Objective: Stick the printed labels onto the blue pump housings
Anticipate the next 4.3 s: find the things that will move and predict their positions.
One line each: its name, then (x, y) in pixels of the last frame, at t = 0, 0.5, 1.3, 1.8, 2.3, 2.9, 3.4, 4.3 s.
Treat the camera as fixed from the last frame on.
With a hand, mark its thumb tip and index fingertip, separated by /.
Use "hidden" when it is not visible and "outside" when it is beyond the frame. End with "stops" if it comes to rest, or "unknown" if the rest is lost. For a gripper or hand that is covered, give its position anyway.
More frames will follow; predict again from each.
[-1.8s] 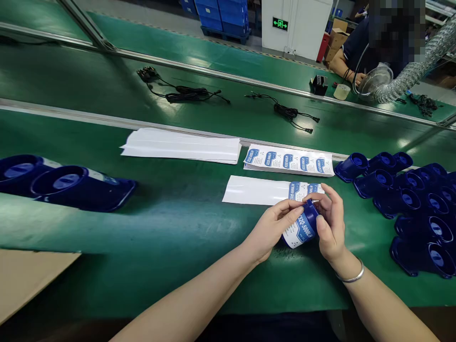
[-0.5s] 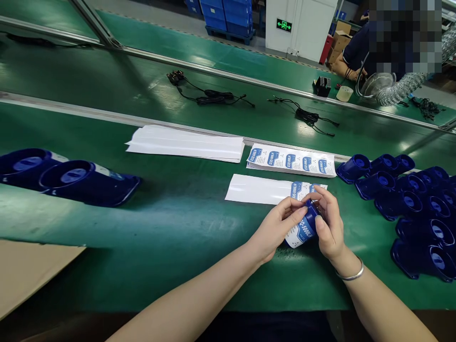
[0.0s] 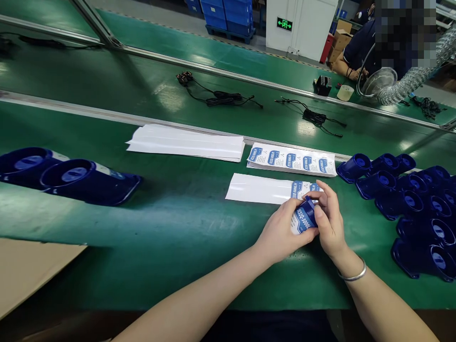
blue pump housing with label: (305, 217) (303, 224) (310, 226) (318, 213) (312, 209) (174, 200) (134, 194) (121, 184)
left hand: (318, 230)/(308, 211) (318, 228)/(306, 215) (319, 237)/(309, 214) (324, 247)/(311, 205) (312, 235)/(303, 198) (182, 196)/(154, 172) (141, 191)/(105, 167) (295, 211)/(290, 184)
right hand: (316, 208)/(318, 183) (312, 204)/(307, 188) (307, 203)/(306, 186) (328, 187)/(323, 177) (330, 188)/(322, 180) (313, 201)/(306, 191) (307, 204)/(301, 196) (309, 193)/(307, 195)

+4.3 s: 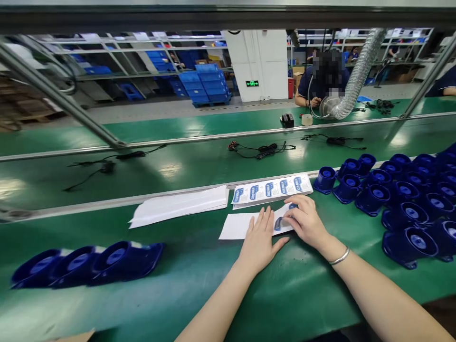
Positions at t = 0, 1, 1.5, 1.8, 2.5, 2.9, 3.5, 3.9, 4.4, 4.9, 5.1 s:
blue pump housing: (324, 181) (326, 169) (272, 224) (267, 228) (278, 226) (278, 228) (282, 227) stops
blue and white printed label: (283, 221) (336, 138) (279, 222) (295, 218) (298, 225) (296, 230) stops
left hand: (287, 237)/(276, 213) (289, 224)/(276, 206) (261, 212)/(279, 211) (251, 212)/(274, 213) (267, 217)/(277, 210) (275, 223)/(274, 208) (278, 227)/(275, 208) stops
right hand: (287, 216)/(287, 219) (320, 169)/(339, 143) (278, 251)/(280, 243) (300, 221)/(306, 216) (295, 224)/(302, 221) (289, 234)/(299, 227) (286, 232)/(296, 229) stops

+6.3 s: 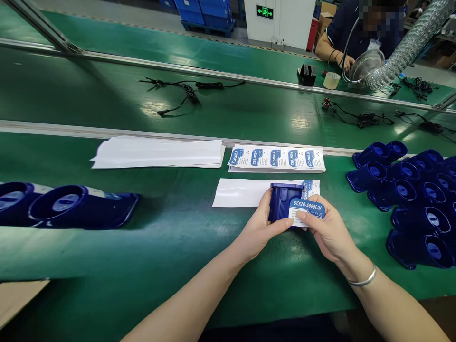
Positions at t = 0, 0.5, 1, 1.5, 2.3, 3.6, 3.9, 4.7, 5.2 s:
blue pump housing: (286, 206) (286, 208) (285, 206) (281, 205) (291, 217) (302, 223) (303, 222) (298, 219) (298, 219)
blue and white printed label: (306, 213) (304, 214) (305, 211) (298, 211) (295, 222) (298, 227) (300, 225) (295, 219) (294, 221)
left hand: (294, 217)/(285, 186) (288, 204)/(285, 186) (296, 222)/(285, 189) (285, 200)/(282, 187) (285, 216)/(288, 200) (292, 208)/(308, 216) (298, 217)/(302, 207) (289, 200)/(304, 203) (300, 215)/(302, 205)
right hand: (298, 213)/(308, 213) (295, 215)/(304, 214) (302, 208)/(306, 206) (310, 202)/(309, 204) (312, 210)/(321, 232) (320, 200)/(309, 187) (318, 198)/(317, 185) (315, 200)/(315, 184) (316, 203)/(315, 185)

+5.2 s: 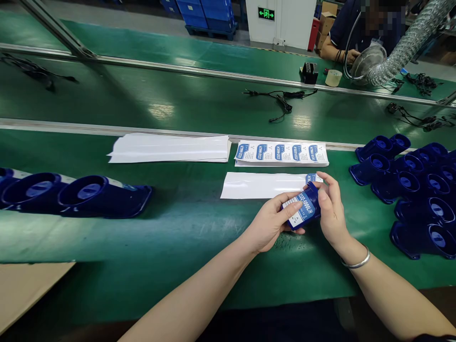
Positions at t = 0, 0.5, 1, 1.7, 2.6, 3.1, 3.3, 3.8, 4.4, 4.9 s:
blue pump housing: (302, 207) (302, 203) (296, 215) (296, 211) (300, 207) (298, 210) (299, 212) (307, 200) (310, 195) (310, 196)
blue and white printed label: (299, 209) (299, 205) (290, 220) (292, 217) (294, 214) (298, 218) (295, 219) (302, 206) stops
left hand: (304, 202)/(306, 195) (309, 223)/(301, 189) (295, 195)/(303, 195) (302, 204)/(299, 196) (309, 222)/(301, 193) (300, 210)/(303, 201) (289, 199)/(301, 201) (302, 214)/(294, 190) (287, 202)/(292, 198) (287, 203)/(291, 200)
right hand: (320, 192)/(318, 176) (321, 189)/(315, 173) (311, 217)/(310, 188) (316, 214)/(311, 185) (318, 211)/(308, 184) (316, 214)/(304, 192) (314, 215)/(302, 193) (327, 202)/(315, 183) (321, 202)/(320, 181) (316, 208)/(321, 186)

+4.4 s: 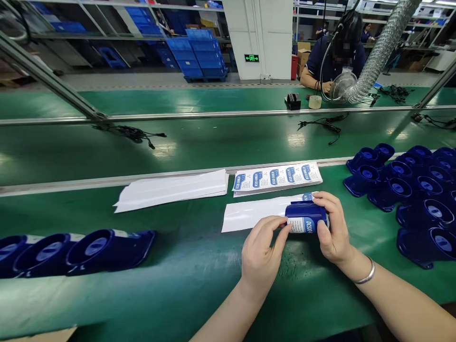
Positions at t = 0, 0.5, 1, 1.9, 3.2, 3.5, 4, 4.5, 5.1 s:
blue and white printed label: (301, 225) (301, 226) (300, 226) (300, 231) (299, 235) (297, 235) (301, 235) (304, 235) (298, 231)
left hand: (286, 227)/(290, 223) (287, 228)/(290, 225) (285, 231)/(289, 225) (281, 231)/(286, 227) (280, 231)/(282, 227) (278, 227)/(282, 230) (283, 235)/(286, 240) (283, 235)/(290, 230) (279, 226)/(283, 231)
right hand: (318, 223)/(314, 202) (315, 229)/(315, 208) (314, 231)/(316, 209) (316, 238)/(317, 215) (316, 244)/(317, 225) (312, 246)/(312, 228) (322, 236)/(321, 219) (324, 237)/(323, 218) (318, 225)/(312, 210)

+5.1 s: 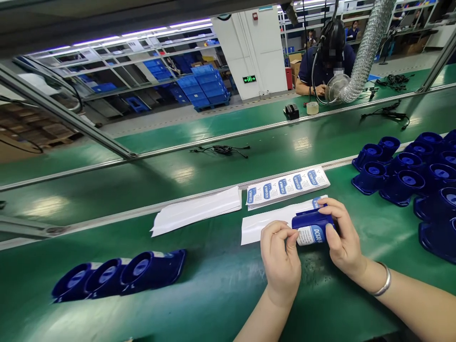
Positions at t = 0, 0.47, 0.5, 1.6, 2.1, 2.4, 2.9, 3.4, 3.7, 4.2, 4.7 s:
blue pump housing: (313, 228) (316, 226) (316, 226) (312, 227) (306, 234) (306, 239) (309, 232) stops
blue and white printed label: (310, 235) (312, 235) (313, 235) (312, 235) (311, 242) (315, 246) (312, 239) stops
left hand: (291, 232)/(296, 236) (299, 236)/(300, 225) (298, 236)/(302, 227) (301, 235)/(305, 234) (301, 245)/(308, 250) (303, 266)/(315, 266) (306, 242)/(315, 249) (311, 242)/(316, 237) (313, 243)/(312, 238) (313, 245)/(320, 243) (313, 246)/(318, 243)
right hand: (328, 227)/(321, 213) (332, 227)/(324, 214) (332, 227)/(324, 213) (328, 226)/(320, 213) (324, 225)/(312, 219) (325, 225)/(311, 220) (327, 217)/(317, 219) (323, 214)/(312, 212) (317, 230)/(311, 212) stops

